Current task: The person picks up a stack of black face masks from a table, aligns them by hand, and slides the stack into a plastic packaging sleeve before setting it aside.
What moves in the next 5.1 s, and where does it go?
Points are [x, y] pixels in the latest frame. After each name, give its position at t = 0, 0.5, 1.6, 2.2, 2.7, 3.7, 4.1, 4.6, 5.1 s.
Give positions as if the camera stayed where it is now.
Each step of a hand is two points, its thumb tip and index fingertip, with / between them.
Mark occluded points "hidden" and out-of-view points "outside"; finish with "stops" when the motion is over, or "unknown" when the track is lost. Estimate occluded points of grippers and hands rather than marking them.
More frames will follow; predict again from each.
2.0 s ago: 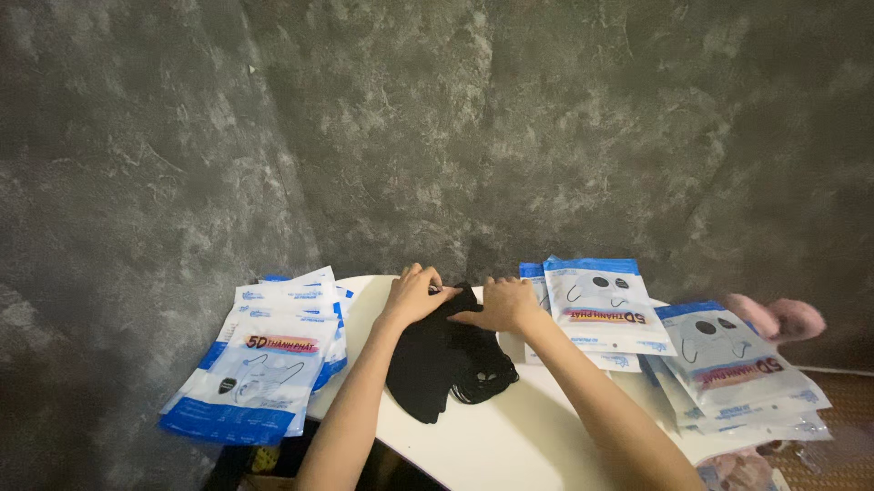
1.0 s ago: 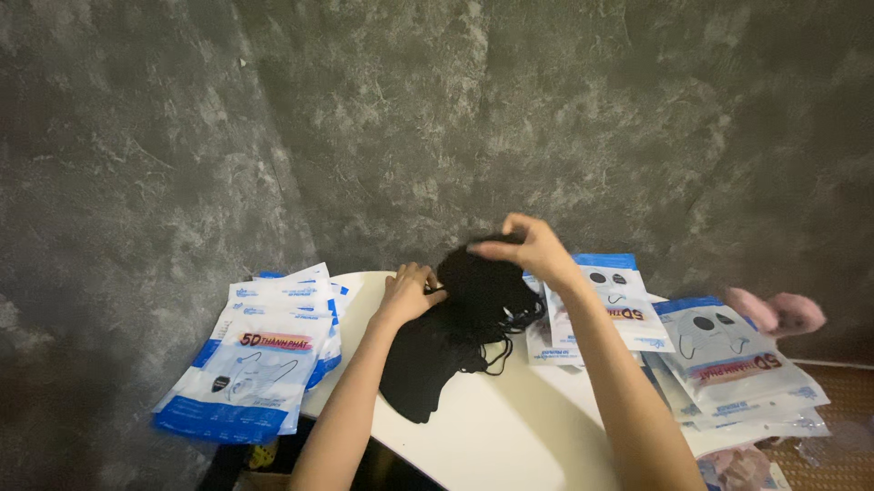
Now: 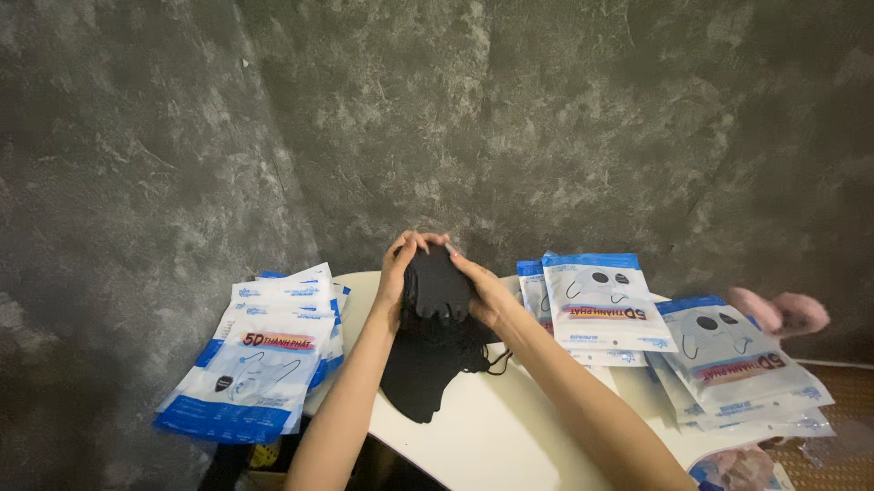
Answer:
stack of black face masks: [437, 285] [416, 278] [452, 248] [442, 232] stops
left hand: [412, 231]/[424, 250] [395, 233]/[404, 241] [430, 232]/[419, 236] [415, 232]/[423, 228] [429, 229]/[445, 252] [425, 232]/[421, 269] [422, 233]/[426, 265] stops
right hand: [449, 248]/[441, 255] [448, 246]/[440, 255] [457, 246]/[484, 217] [422, 286]/[430, 245] [433, 274]/[452, 219] [439, 267]/[439, 226] [461, 250]/[449, 220] [435, 273]/[449, 221] [454, 255]/[440, 229]

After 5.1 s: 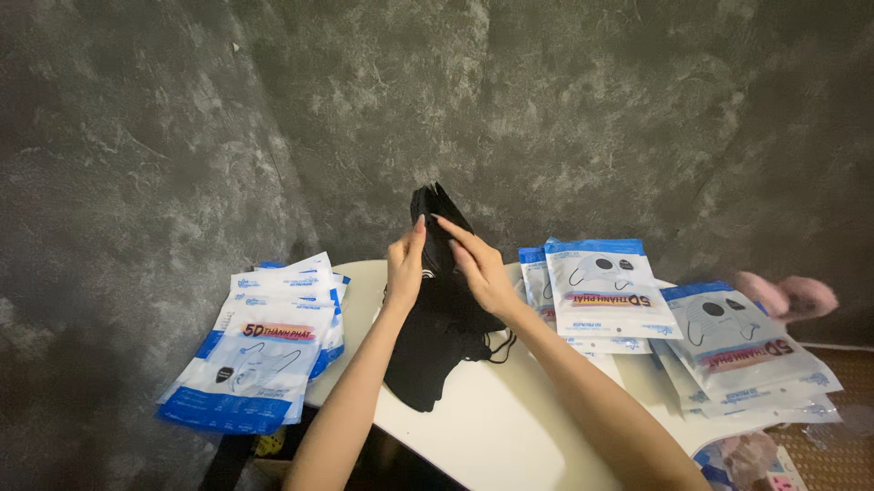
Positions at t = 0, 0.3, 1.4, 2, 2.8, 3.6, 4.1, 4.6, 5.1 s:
stack of black face masks: [440, 226] [441, 227] [438, 228] [439, 228] [438, 227] [444, 229] [409, 223] stops
black face mask: hidden hidden hidden hidden hidden [465, 320] [465, 320] [465, 317] [484, 298]
left hand: [422, 222]/[431, 251] [423, 226]/[424, 256] [418, 219]/[418, 256] [424, 226]/[423, 259] [424, 224]/[422, 257] [394, 212]/[380, 208] [392, 208]/[389, 208] [391, 211]/[390, 211] [387, 214]/[386, 214]
right hand: [454, 245]/[439, 218] [433, 265]/[448, 211] [440, 256]/[439, 216] [427, 277]/[438, 222] [438, 259]/[437, 218] [474, 241]/[486, 179] [485, 236]/[489, 199] [445, 290]/[473, 276] [481, 264]/[478, 249]

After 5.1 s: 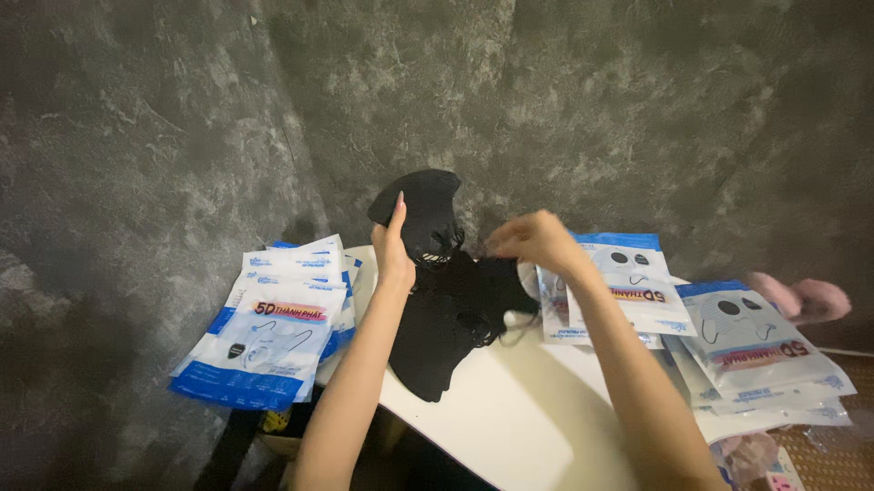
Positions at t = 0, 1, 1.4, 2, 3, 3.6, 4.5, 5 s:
stack of black face masks: [422, 209] [445, 215] [425, 210] [434, 213] [485, 221] [464, 234] [466, 223] [474, 222]
black face mask: hidden [459, 308] [462, 300] [499, 230] hidden hidden hidden hidden
left hand: [402, 197]/[399, 198] [439, 191]/[424, 210] [399, 209]/[400, 215] [419, 212]/[408, 224] [488, 214]/[458, 155] [447, 189]/[443, 196] [443, 197]/[437, 156] [450, 188]/[447, 193]
right hand: [495, 252]/[492, 237] [510, 190]/[511, 198] [455, 288]/[488, 285] [487, 225]/[507, 214] [495, 199]/[473, 217] [485, 198]/[457, 216] [474, 206]/[469, 211] [481, 213]/[488, 201]

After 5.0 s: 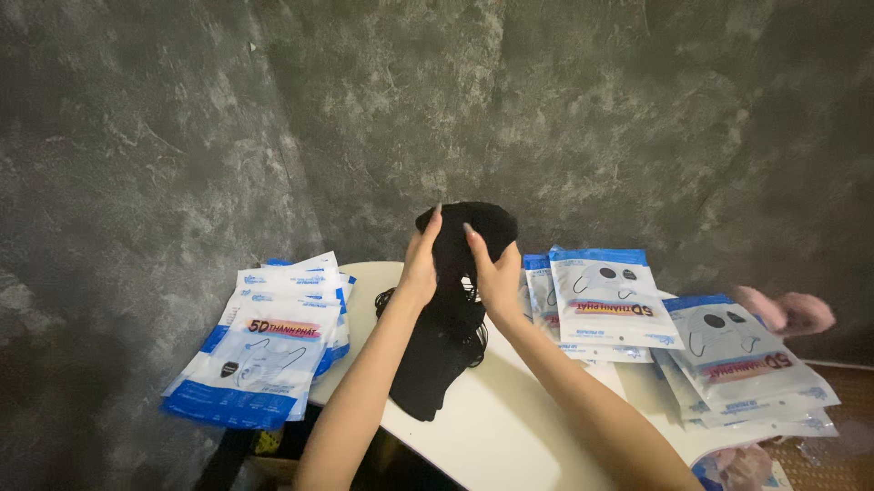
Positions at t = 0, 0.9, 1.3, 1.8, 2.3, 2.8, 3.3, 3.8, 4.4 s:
stack of black face masks: [463, 239] [450, 255] [457, 261] [450, 251] [474, 232] [466, 236] [501, 230] [497, 231] [484, 234]
blue and white plastic sleeve: [253, 361] [253, 361] [253, 361] [253, 361] [253, 361] [254, 360] [475, 173] [468, 194] [455, 192]
left hand: [438, 206]/[437, 210] [442, 213]/[456, 215] [461, 221]/[472, 224] [434, 209]/[453, 219] [360, 294]/[304, 265] [306, 304]/[275, 292] [460, 236]/[497, 202] [481, 250]/[478, 215] [455, 246]/[453, 219]
right hand: [469, 229]/[476, 218] [445, 273]/[449, 237] [424, 293]/[428, 245] [442, 269]/[453, 211] [476, 225]/[477, 213] [463, 226]/[465, 218] [500, 199]/[495, 193] [482, 222]/[483, 214] [476, 238]/[475, 232]

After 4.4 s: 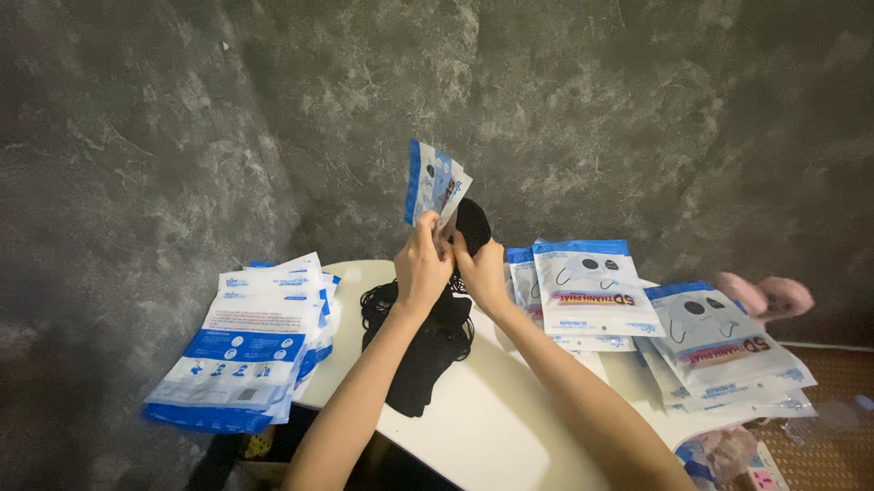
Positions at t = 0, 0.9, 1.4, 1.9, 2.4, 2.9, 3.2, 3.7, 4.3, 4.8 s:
stack of black face masks: [468, 232] [466, 226] [451, 230] [460, 239] [463, 227] [461, 232] [478, 222] [468, 234] [460, 247] [455, 247]
blue and white plastic sleeve: [436, 191] [398, 179] [403, 188] [409, 194] [398, 187] [409, 183] [428, 175] [427, 177] [431, 201] [426, 202]
left hand: [439, 245]/[436, 218] [413, 232]/[416, 213] [402, 228]/[400, 210] [410, 239]/[402, 191] [425, 243]/[415, 207] [423, 246]/[431, 205] [439, 251]/[462, 210] [399, 215]/[400, 188] [430, 215]/[429, 214] [431, 219]/[422, 219]
right hand: [460, 236]/[459, 229] [464, 219]/[463, 206] [451, 225]/[453, 210] [464, 239]/[463, 219] [462, 222]/[462, 204] [457, 231]/[452, 217] [469, 208]/[464, 189] [464, 241]/[443, 209] [458, 260]/[427, 241] [464, 263]/[438, 229]

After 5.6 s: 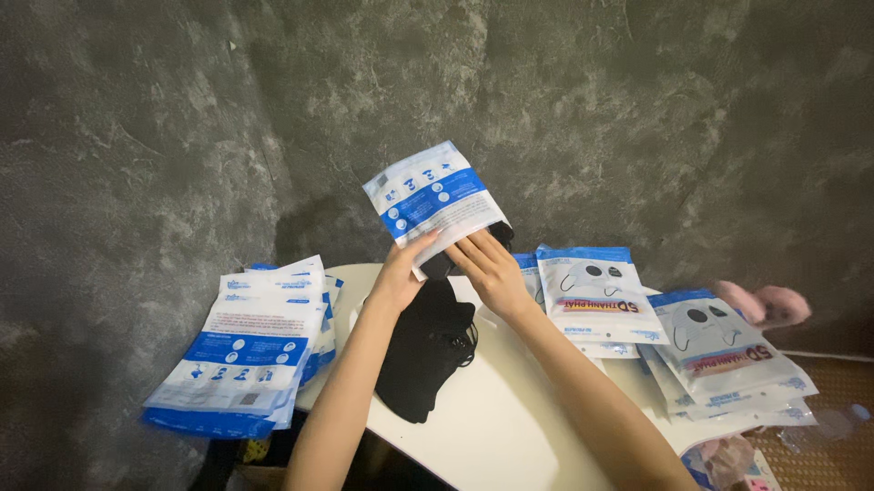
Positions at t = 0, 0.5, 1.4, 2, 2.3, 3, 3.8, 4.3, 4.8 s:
blue and white plastic sleeve: [436, 205] [442, 205] [434, 212] [502, 232] [592, 291] [601, 294] stops
stack of black face masks: hidden hidden hidden [433, 317] [433, 317] [433, 317] [429, 270] [414, 265] [443, 307]
left hand: [442, 227]/[436, 219] [439, 223]/[445, 216] [428, 222]/[434, 213] [419, 219]/[470, 230] [404, 207]/[451, 210] [435, 254]/[411, 254] [417, 219]/[416, 219] [382, 202]/[382, 209] [456, 268]/[430, 285]
right hand: [459, 256]/[441, 241] [463, 250]/[451, 243] [460, 266]/[441, 242] [546, 243]/[498, 213] [584, 330]/[578, 287] [445, 294]/[467, 282] [433, 249]/[445, 238] [448, 285]/[457, 282] [472, 274]/[477, 259]

